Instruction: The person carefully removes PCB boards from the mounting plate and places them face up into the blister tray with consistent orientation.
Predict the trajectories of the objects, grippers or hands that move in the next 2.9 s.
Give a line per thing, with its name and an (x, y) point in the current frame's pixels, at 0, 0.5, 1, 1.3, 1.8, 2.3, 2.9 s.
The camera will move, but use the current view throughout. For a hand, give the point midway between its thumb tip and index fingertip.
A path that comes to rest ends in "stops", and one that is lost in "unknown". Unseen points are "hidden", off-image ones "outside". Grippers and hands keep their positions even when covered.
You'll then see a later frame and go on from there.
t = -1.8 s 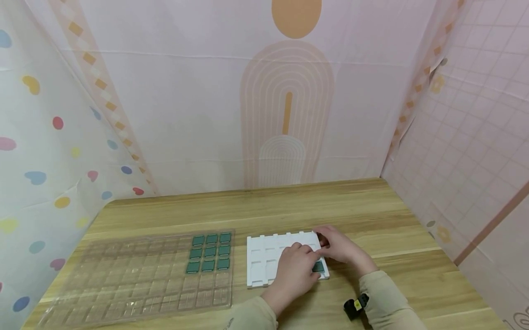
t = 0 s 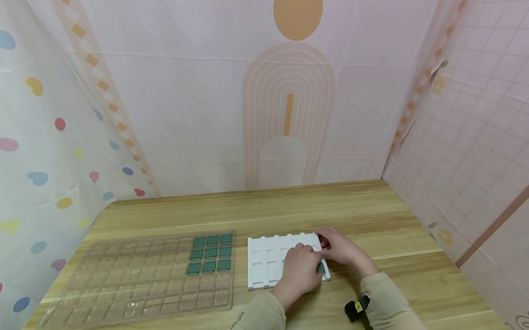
small green square PCB board: (320, 268) (319, 267) (319, 268) (318, 266) (310, 257) (296, 256) (269, 257)
left hand: (303, 269) (303, 269) (303, 268) (303, 265) (299, 256) (285, 256) (261, 256)

